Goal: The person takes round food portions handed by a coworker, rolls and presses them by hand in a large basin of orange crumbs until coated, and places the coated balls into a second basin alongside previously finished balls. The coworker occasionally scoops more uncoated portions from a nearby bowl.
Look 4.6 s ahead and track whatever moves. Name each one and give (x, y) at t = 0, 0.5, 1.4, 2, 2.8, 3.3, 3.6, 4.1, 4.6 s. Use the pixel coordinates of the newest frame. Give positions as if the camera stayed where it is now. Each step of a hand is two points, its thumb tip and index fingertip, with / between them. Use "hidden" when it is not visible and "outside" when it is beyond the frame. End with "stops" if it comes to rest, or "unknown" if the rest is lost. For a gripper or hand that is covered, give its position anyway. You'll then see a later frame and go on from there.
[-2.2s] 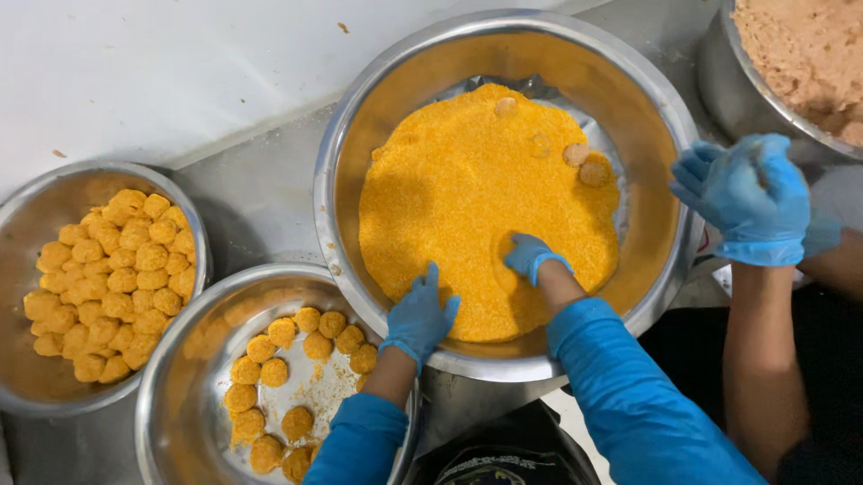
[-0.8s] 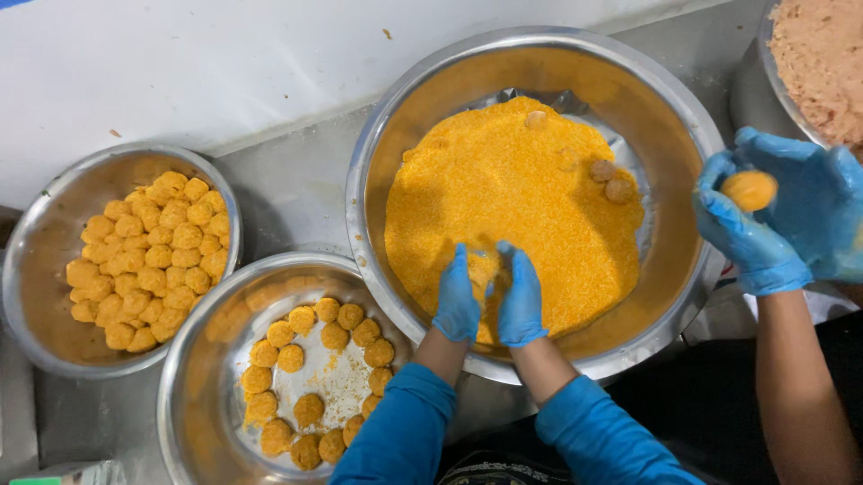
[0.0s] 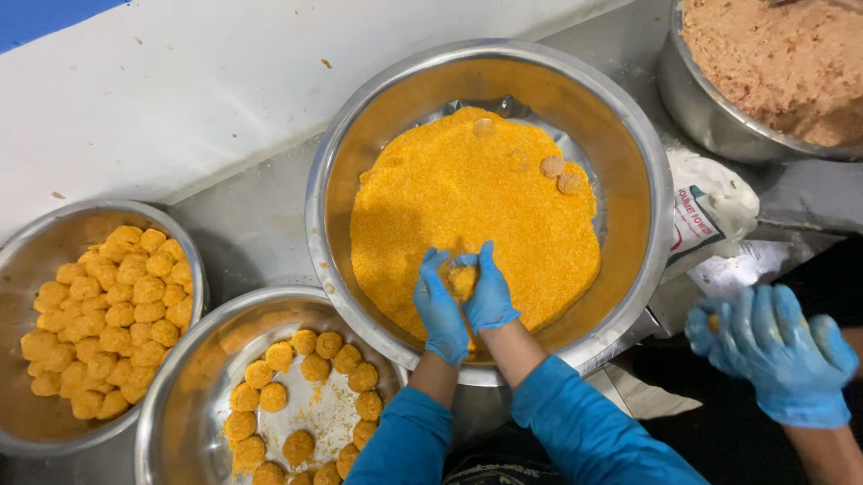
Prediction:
crumb-coated food ball: (462, 282) (466, 286) (473, 293) (470, 284) (455, 291) (445, 295) (351, 360) (334, 363) (317, 365)
left hand: (427, 271)/(446, 260) (456, 264)/(456, 259) (433, 274)/(465, 258) (426, 265)/(460, 245) (465, 257)/(480, 252) (420, 279)/(443, 273) (334, 344)/(343, 335) (297, 353)/(305, 353) (446, 285)/(407, 268)
right hand: (489, 246)/(461, 260) (473, 249)/(452, 259) (499, 261)/(466, 261) (492, 242)/(468, 262) (528, 247)/(501, 243) (459, 274)/(455, 282) (485, 277)/(478, 282) (473, 311)/(468, 309) (449, 249)/(471, 232)

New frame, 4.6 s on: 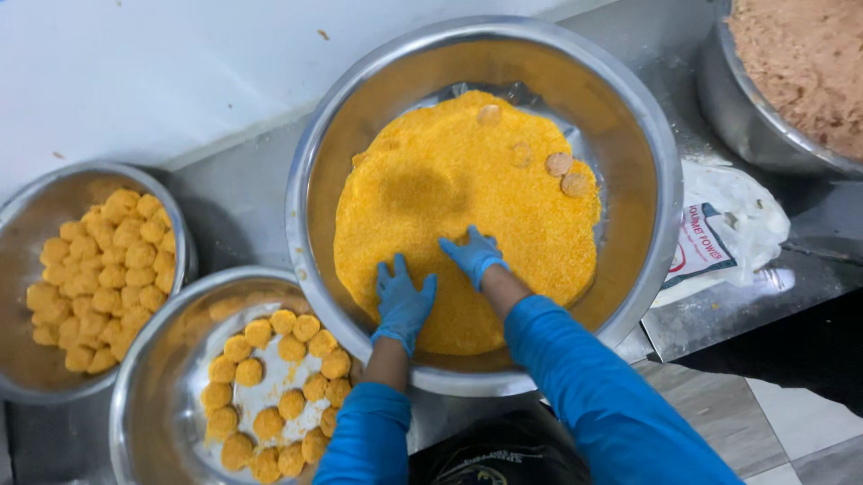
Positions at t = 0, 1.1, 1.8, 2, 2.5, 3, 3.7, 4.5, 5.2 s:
crumb-coated food ball: hidden hidden hidden hidden (432, 307) (426, 295) (427, 288) (452, 281) (449, 284)
left hand: (434, 278)/(397, 256) (409, 252)/(378, 233) (460, 315)/(435, 285) (457, 278)/(448, 274) (413, 264)/(429, 269) (403, 268)/(412, 272) (396, 277)/(428, 262) (421, 257)/(455, 263) (397, 271)/(429, 243)
right hand: (442, 241)/(469, 225) (485, 196)/(498, 175) (502, 290)/(525, 270) (471, 298)/(482, 275) (448, 288)/(448, 274) (412, 319)/(422, 277) (432, 258)/(424, 282) (485, 250)/(443, 254) (462, 231)/(444, 260)

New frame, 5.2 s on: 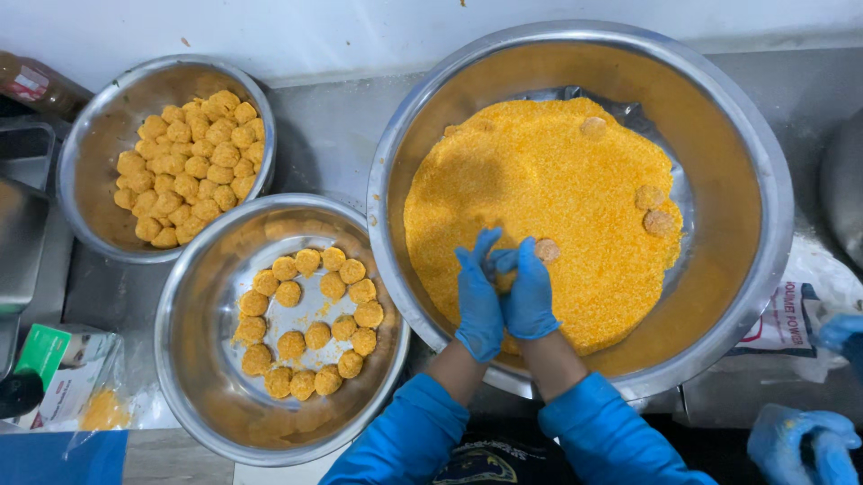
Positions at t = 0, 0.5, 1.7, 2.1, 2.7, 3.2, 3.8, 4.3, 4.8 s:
crumb-coated food ball: (504, 279) (504, 277) (505, 262) (339, 320) (334, 340) (330, 354) stops
crumb-coated food ball: (546, 251) (546, 251) (546, 251) (546, 251) (546, 251) (546, 251) hidden hidden (499, 277)
left hand: (460, 250)/(497, 234) (457, 248)/(494, 236) (480, 230)/(510, 241) (343, 294)/(348, 295) (367, 285)/(375, 285) (492, 269)/(475, 252) (517, 281)/(509, 271) (487, 269)/(488, 264) (482, 253)/(507, 254)
right hand: (532, 233)/(505, 255) (538, 240)/(505, 257) (518, 242)/(505, 250) (534, 250)/(523, 254) (472, 309)/(486, 257) (520, 262)/(519, 253) (508, 316)/(521, 291) (520, 269)/(550, 235) (527, 260)/(519, 251)

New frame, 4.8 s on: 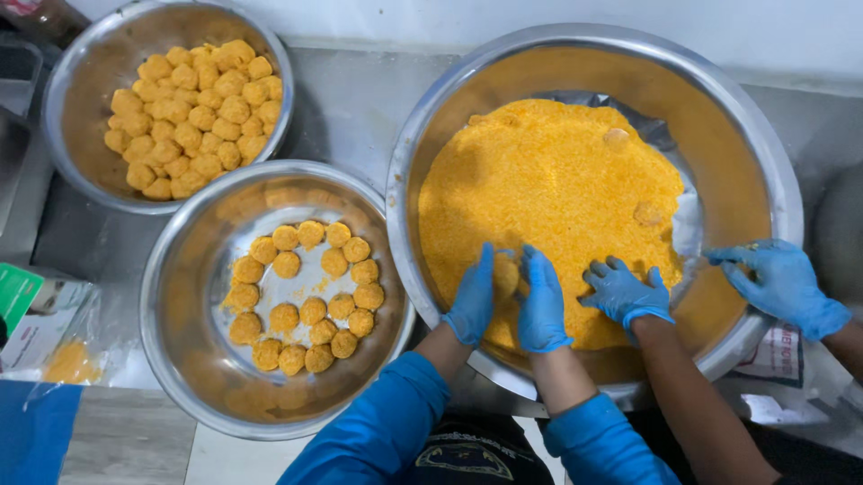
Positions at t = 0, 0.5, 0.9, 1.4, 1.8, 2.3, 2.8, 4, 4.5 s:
crumb-coated food ball: (506, 275) (512, 274) (521, 275) (526, 271) (531, 274) (522, 277) hidden hidden (547, 287)
left hand: (489, 249)/(512, 253) (484, 240)/(518, 247) (505, 244)/(526, 244) (501, 234)/(531, 235) (506, 236)/(522, 230) (486, 239)/(521, 238) (500, 236)/(540, 240) (576, 262)/(562, 237) (524, 244)/(548, 236)
right hand: (535, 262)/(525, 251) (595, 309)/(599, 287) (579, 304)/(577, 280) (609, 266)/(609, 251) (630, 268)/(625, 243) (713, 228)/(695, 221) (709, 229)/(693, 217) (608, 253)/(614, 238) (599, 259)/(565, 260)

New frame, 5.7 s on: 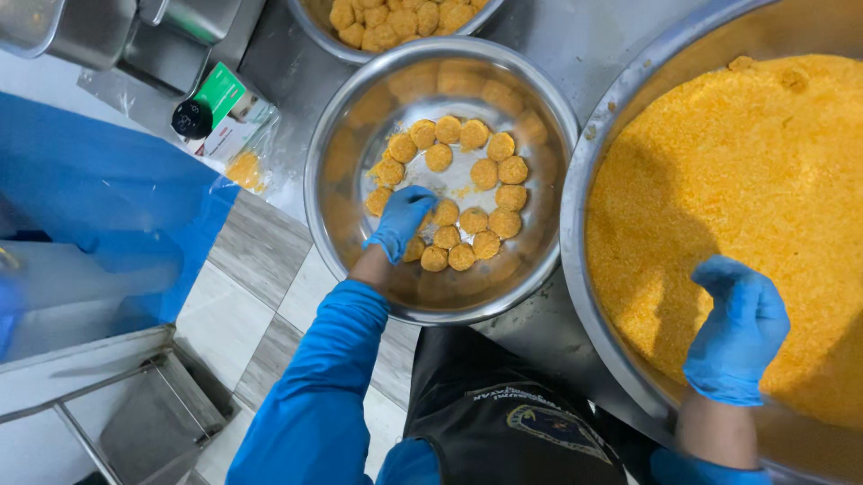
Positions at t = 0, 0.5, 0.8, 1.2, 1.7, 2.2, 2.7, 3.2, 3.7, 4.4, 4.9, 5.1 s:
crumb-coated food ball: hidden hidden hidden (823, 284) (775, 276) (725, 267) (691, 281) (704, 286) (710, 288) (700, 285) (661, 272) (647, 268)
left hand: (437, 197)/(438, 197) (483, 162)/(488, 165) (649, 263)/(650, 236) (668, 277)/(662, 258) (658, 278)/(646, 241) (662, 236)/(691, 262) (702, 263)/(724, 250) (724, 269)/(745, 258) (729, 277)/(751, 275) (671, 220)/(733, 252) (685, 231)/(721, 253) (642, 221)/(669, 253)
right hand: (745, 283)/(723, 275) (701, 265)/(721, 246) (656, 264)/(719, 240) outside (858, 248)/outside (717, 264)/(721, 245) (739, 270)/(694, 255) (765, 287)/(716, 249) (765, 290)/(718, 257) (751, 275)/(707, 265) (743, 279)/(706, 278) (767, 280)/(733, 263)

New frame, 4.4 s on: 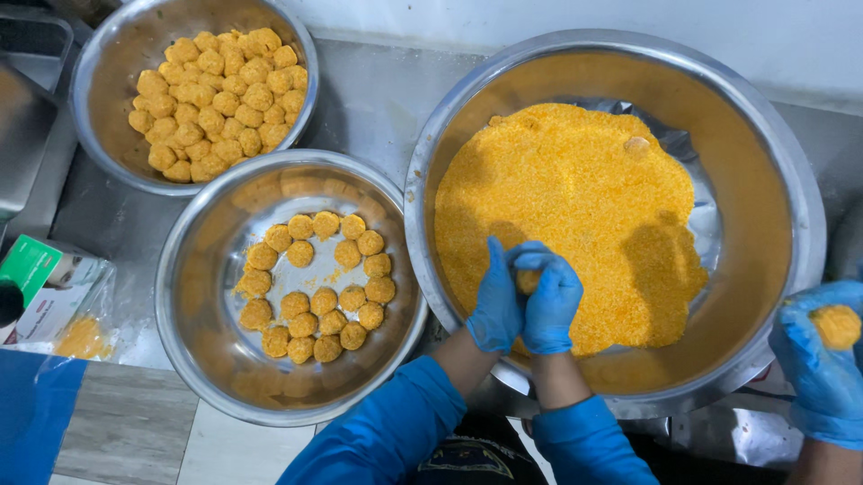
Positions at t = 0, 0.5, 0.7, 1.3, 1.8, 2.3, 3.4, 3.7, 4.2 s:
crumb-coated food ball: (527, 280) (502, 282) (493, 282) (350, 277) stops
crumb-coated food ball: hidden hidden hidden hidden hidden (592, 242) (546, 276) (533, 284) (541, 288)
left hand: (490, 241)/(534, 249) (504, 245)/(532, 252) (474, 248)/(501, 265) (325, 250)/(332, 252) (504, 278)/(498, 260) (522, 275)/(503, 249) (542, 251)/(551, 264) (512, 243)/(545, 251) (508, 258)/(538, 253)
right hand: (547, 260)/(525, 264) (543, 266)/(526, 274) (552, 260)/(534, 256) (519, 272)/(509, 270) (498, 316)/(519, 275) (570, 239)/(594, 236) (579, 266)/(544, 254) (564, 257)/(536, 264) (580, 264)/(542, 267)

